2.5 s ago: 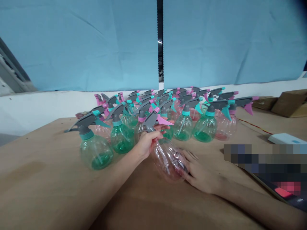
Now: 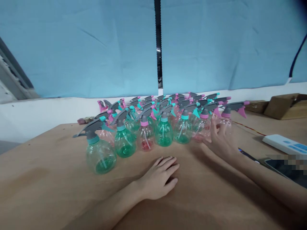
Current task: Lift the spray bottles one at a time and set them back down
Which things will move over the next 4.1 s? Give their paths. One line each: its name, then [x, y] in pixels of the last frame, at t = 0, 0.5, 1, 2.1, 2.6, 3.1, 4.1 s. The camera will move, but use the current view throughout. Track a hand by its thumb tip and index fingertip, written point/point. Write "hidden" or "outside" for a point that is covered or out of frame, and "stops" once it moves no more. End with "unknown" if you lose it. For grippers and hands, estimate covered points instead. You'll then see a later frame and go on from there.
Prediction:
pink spray bottle with grey and pink trigger: [217, 109] [217, 109] [217, 109] [217, 109] hidden hidden [174, 155]
left hand: [177, 182]/[180, 168] [170, 184]/[171, 161] [170, 184]/[173, 162] [162, 168]/[167, 167] [161, 168]/[167, 167] [161, 166]/[166, 165] [168, 152]/[176, 135]
right hand: [198, 138]/[207, 122] [176, 173]/[169, 157] [178, 173]/[170, 159] unknown

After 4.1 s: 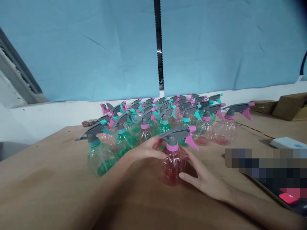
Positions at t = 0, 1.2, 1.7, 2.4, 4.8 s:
pink spray bottle with grey and pink trigger: [173, 159] [166, 154] [166, 154] [166, 153] hidden
left hand: [168, 156]/[176, 138] [166, 139]/[170, 126] [167, 139]/[172, 128] [166, 138]/[170, 124] [166, 180]/[166, 164]
right hand: [180, 174]/[179, 147] [181, 178]/[174, 159] [182, 177]/[175, 161] [182, 176]/[174, 158] unknown

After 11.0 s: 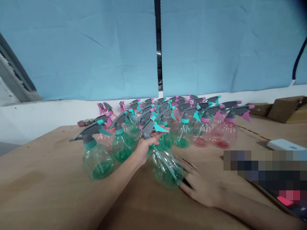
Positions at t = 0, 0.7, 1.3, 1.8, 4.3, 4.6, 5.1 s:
green spray bottle with grey and teal trigger: [163, 159] [163, 159] [164, 161] [164, 160] [92, 160] [99, 152] [103, 145]
left hand: [159, 143]/[166, 132] [161, 143]/[166, 130] [162, 144]/[168, 133] [163, 145]/[172, 135] [92, 142]/[92, 138] [98, 137]/[97, 133] [102, 135]/[98, 130]

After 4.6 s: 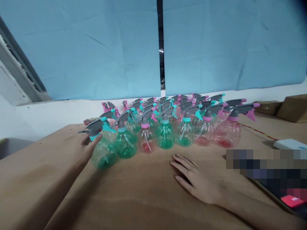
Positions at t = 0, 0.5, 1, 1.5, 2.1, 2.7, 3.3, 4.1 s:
green spray bottle with grey and teal trigger: [102, 148] [106, 142] stops

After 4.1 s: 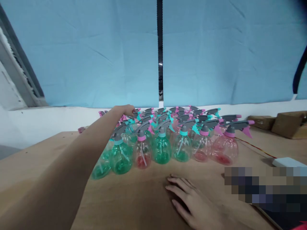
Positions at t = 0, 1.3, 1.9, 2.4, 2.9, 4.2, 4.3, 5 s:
green spray bottle with grey and teal trigger: [133, 122] [170, 176] [168, 176] [162, 178] [162, 178] [162, 175] stops
left hand: [136, 114]/[136, 113] [165, 144]/[161, 147] [151, 165]/[170, 143] [168, 164]/[175, 142] [167, 161]/[171, 145] [169, 161]/[172, 142] [168, 160]/[170, 140] [166, 158]/[170, 147]
right hand: [176, 202]/[165, 191] [179, 200]/[181, 164] [177, 206]/[177, 166] [181, 191]/[169, 179] [182, 195]/[170, 182] [183, 195]/[169, 181] unknown

